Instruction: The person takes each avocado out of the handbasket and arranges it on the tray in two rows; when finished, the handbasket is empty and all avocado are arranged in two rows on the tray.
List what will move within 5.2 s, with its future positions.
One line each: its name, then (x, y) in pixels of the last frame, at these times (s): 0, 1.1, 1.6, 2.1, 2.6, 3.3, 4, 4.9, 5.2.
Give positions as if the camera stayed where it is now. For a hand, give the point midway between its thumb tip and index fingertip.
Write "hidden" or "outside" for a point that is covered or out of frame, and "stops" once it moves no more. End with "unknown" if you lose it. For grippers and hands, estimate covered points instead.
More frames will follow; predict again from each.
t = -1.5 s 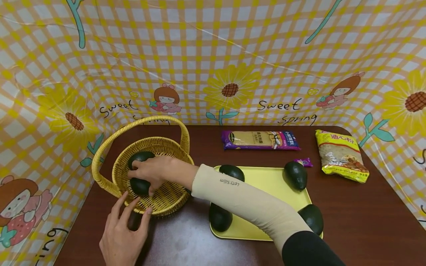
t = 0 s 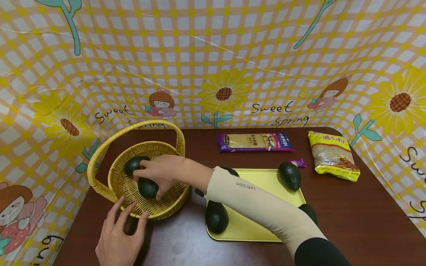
dark green avocado: (148, 187) (171, 181) (190, 179) (211, 177) (231, 175) (247, 175) (257, 177) stops
right hand: (160, 190) (180, 184) (198, 183) (219, 181) (237, 179) (254, 178) (264, 180) stops

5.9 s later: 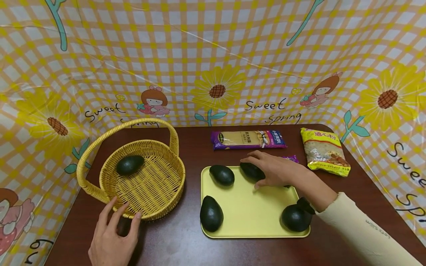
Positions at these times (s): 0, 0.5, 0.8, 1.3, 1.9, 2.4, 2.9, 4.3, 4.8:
right hand: (257, 173) (252, 168) (244, 168) (232, 169) (213, 169) (198, 169) (181, 170) (146, 170) (139, 167)

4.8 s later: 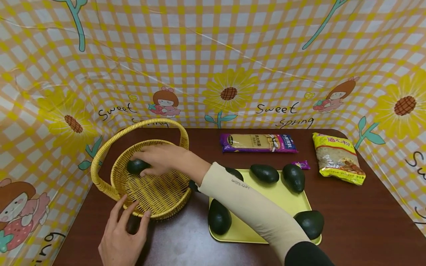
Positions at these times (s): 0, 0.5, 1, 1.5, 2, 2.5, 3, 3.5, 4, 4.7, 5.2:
dark green avocado: (139, 166) (138, 164) (136, 165) (138, 169) (140, 171) (140, 169) (145, 168) (150, 168) (155, 172) (173, 176) (187, 179)
right hand: (149, 167) (148, 161) (145, 164) (145, 171) (148, 172) (149, 170) (154, 168) (158, 169) (163, 174) (179, 178) (192, 181)

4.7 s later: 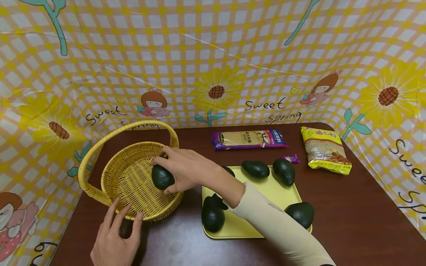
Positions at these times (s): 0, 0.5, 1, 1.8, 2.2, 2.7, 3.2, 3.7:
dark green avocado: (163, 177) (176, 179) (192, 184) (214, 194) (226, 202) (241, 206) (252, 211) (256, 217)
right hand: (170, 178) (182, 181) (198, 185) (221, 195) (232, 202) (247, 207) (257, 212) (261, 218)

